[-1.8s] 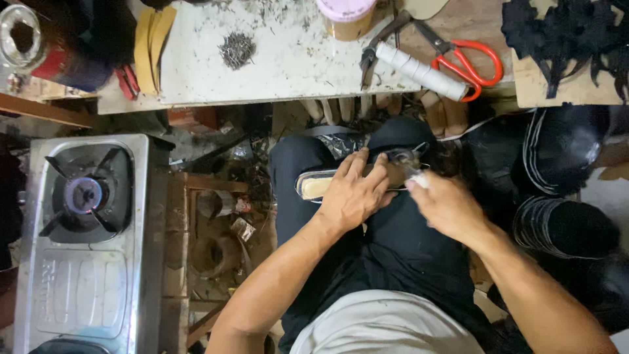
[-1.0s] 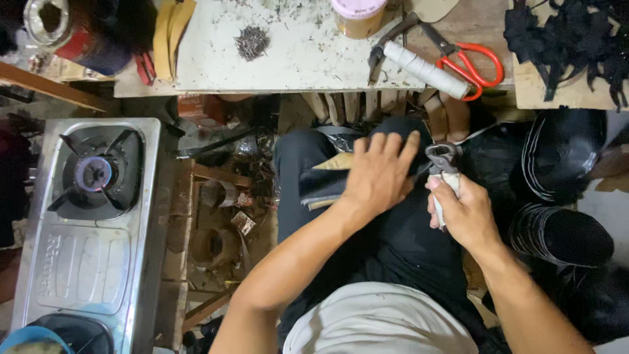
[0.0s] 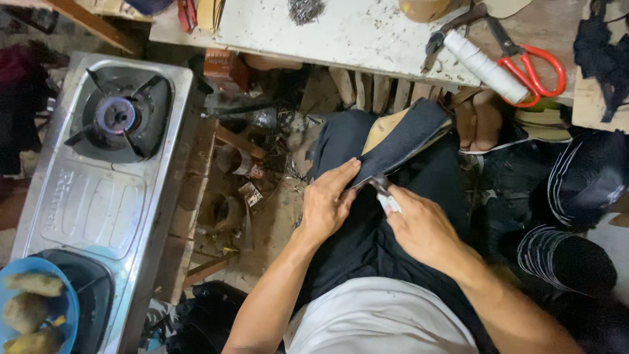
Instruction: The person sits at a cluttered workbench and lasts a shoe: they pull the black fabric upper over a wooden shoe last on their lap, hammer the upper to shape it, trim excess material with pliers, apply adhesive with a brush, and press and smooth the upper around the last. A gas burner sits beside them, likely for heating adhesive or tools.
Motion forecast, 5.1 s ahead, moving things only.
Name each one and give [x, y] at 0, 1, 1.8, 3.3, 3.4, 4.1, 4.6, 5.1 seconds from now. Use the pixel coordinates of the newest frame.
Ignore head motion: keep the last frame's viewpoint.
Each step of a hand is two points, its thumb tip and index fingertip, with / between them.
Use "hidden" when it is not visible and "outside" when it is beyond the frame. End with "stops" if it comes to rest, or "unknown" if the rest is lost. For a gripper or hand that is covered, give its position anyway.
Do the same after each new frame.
wooden shoe last with black fabric upper: [398, 143] [399, 136] [396, 142] [414, 203] [415, 204] [419, 209] [429, 227] [374, 192]
pincer pliers with white-wrapped handles: [387, 199] [377, 181] [434, 204] [416, 248] stops
left hand: [352, 190]/[356, 163] [358, 165]/[359, 143] [350, 173]/[348, 146] [409, 223]/[425, 168] [411, 223]/[427, 170] [411, 224]/[419, 181] [393, 243]/[377, 187] [347, 181]/[356, 172]
right hand: [390, 210]/[383, 190] [382, 191]/[389, 188] [428, 220]/[435, 211] [414, 219]/[419, 189] [413, 218]/[420, 192] [424, 227]/[421, 197] [431, 260]/[464, 196] [430, 233]/[433, 200]

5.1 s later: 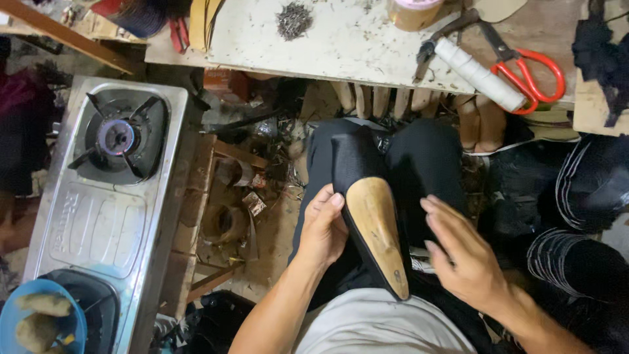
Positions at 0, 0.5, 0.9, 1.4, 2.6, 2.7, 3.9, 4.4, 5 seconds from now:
wooden shoe last with black fabric upper: [369, 206] [377, 194] [257, 138] [121, 131] [388, 218] [398, 219] [390, 210] [390, 208] [418, 213]
pincer pliers with white-wrapped handles: [421, 263] [421, 263] [421, 263] [421, 263] [507, 266] [468, 242] [360, 61] [389, 104] [436, 190]
left hand: [340, 197]/[350, 186] [340, 197]/[345, 181] [338, 202]/[343, 193] [306, 205]/[315, 191] [392, 203]/[380, 172] [410, 216]/[399, 176] [394, 197]/[394, 162] [394, 193]/[393, 160] [424, 201]/[421, 158]
right hand: [426, 248]/[426, 217] [409, 238]/[427, 207] [305, 156]/[300, 124] [146, 128]/[130, 103] [489, 268]/[474, 233] [458, 250]/[453, 252] [369, 75]/[375, 75] [388, 114]/[392, 115] [464, 199]/[449, 179]

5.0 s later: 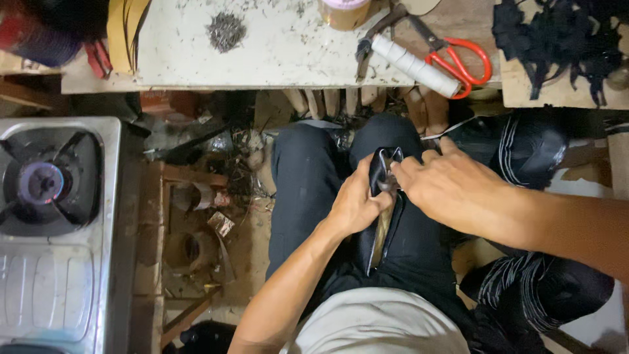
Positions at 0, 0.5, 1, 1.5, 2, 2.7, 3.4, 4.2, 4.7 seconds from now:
wooden shoe last with black fabric upper: [383, 206] [375, 210] [386, 213] [384, 214] [382, 215] [385, 216] [388, 217] [390, 224] [386, 225]
pincer pliers with white-wrapped handles: [395, 183] [392, 194] [413, 182] [413, 192] [410, 190] [415, 193] [421, 192] [429, 193] [426, 200]
left hand: [387, 195]/[377, 153] [373, 180]/[373, 152] [389, 191]/[378, 155] [382, 185]/[377, 157] [383, 182]/[382, 155] [387, 180]/[386, 159] [392, 180]/[388, 160] [399, 186]/[396, 169] [395, 186]/[395, 169]
right hand: [422, 187]/[406, 169] [414, 208]/[397, 174] [438, 197]/[410, 175] [420, 201]/[402, 173] [432, 203]/[408, 170] [425, 205]/[410, 172] [427, 206]/[413, 171] [439, 212]/[427, 179] [428, 216]/[422, 187]

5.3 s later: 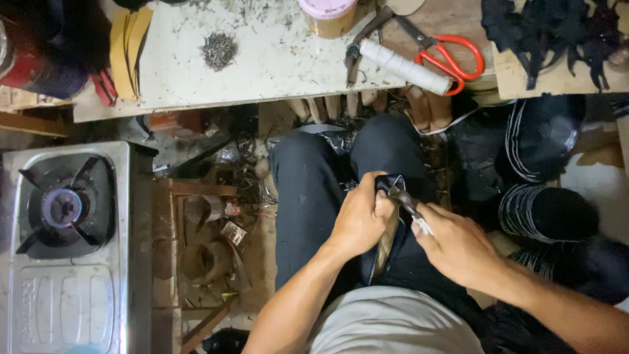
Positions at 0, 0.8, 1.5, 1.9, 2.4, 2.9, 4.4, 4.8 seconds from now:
wooden shoe last with black fabric upper: [383, 228] [384, 237] [366, 235] [363, 215] stops
pincer pliers with white-wrapped handles: [415, 214] [408, 231] [400, 280] stops
hammer with white-wrapped handle: [392, 61] [392, 61] [392, 61] [378, 54] [386, 184] [424, 194] [404, 225] [391, 205]
left hand: [382, 196]/[383, 177] [380, 212]/[387, 190] [347, 198]/[362, 186] [345, 153]/[369, 161] [332, 145]/[370, 158] [333, 147]/[373, 159] [323, 146]/[374, 151] [316, 148]/[372, 151]
right hand: [416, 228]/[413, 211] [416, 246]/[415, 217] [389, 274]/[394, 239] [389, 77]/[390, 51] [389, 198]/[387, 171] [401, 207]/[405, 203] [398, 222]/[398, 200] [391, 223]/[394, 204]

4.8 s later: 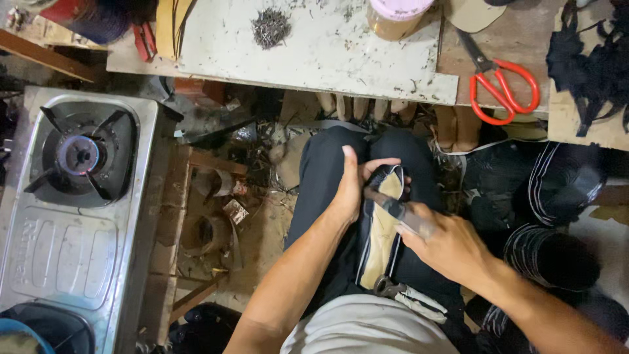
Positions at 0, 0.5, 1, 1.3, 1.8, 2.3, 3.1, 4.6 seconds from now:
wooden shoe last with black fabric upper: [381, 226] [384, 228] [380, 231] [378, 235] [368, 242] [337, 215] [77, 181] [394, 236]
pincer pliers with white-wrapped handles: [411, 299] [411, 299] [411, 299] [411, 299] [411, 299] [416, 295] [412, 256] [430, 252]
hammer with white-wrapped handle: [413, 222] [461, 228] [420, 202] [475, 112] [467, 84] stops
left hand: [346, 148]/[400, 163] [344, 148]/[400, 161] [346, 149]/[395, 159] [382, 183]/[387, 167] [365, 215]/[364, 183] [340, 212]/[321, 172] [99, 176]/[72, 142] [403, 240]/[396, 203]
right hand: [409, 240]/[414, 221] [423, 230]/[424, 208] [417, 218]/[428, 204] [460, 140]/[480, 112] [429, 180]/[435, 164] [418, 289]/[410, 275] [405, 266]/[399, 249] [431, 269]/[421, 219]

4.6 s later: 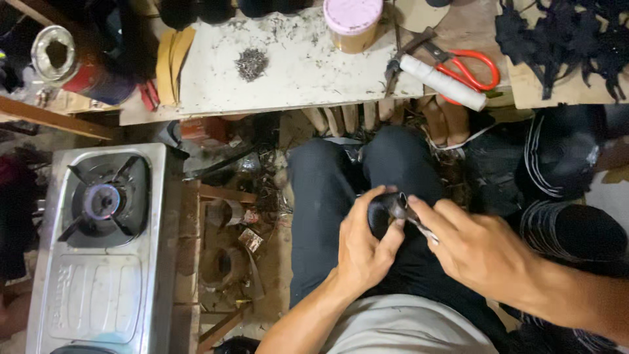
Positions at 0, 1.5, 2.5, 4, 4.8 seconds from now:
wooden shoe last with black fabric upper: [387, 218] [362, 198] [371, 215] [369, 222] [367, 219]
pincer pliers with white-wrapped handles: [416, 220] [386, 207] [386, 234] [386, 269] [396, 288]
left hand: [397, 221]/[382, 188] [351, 197]/[352, 167] [353, 224]/[350, 192] [360, 258]/[356, 222] [356, 270]/[351, 234]
right hand: [429, 244]/[408, 198] [402, 211]/[378, 177] [398, 242]/[382, 205] [395, 283]/[383, 249] [396, 296]/[390, 297]

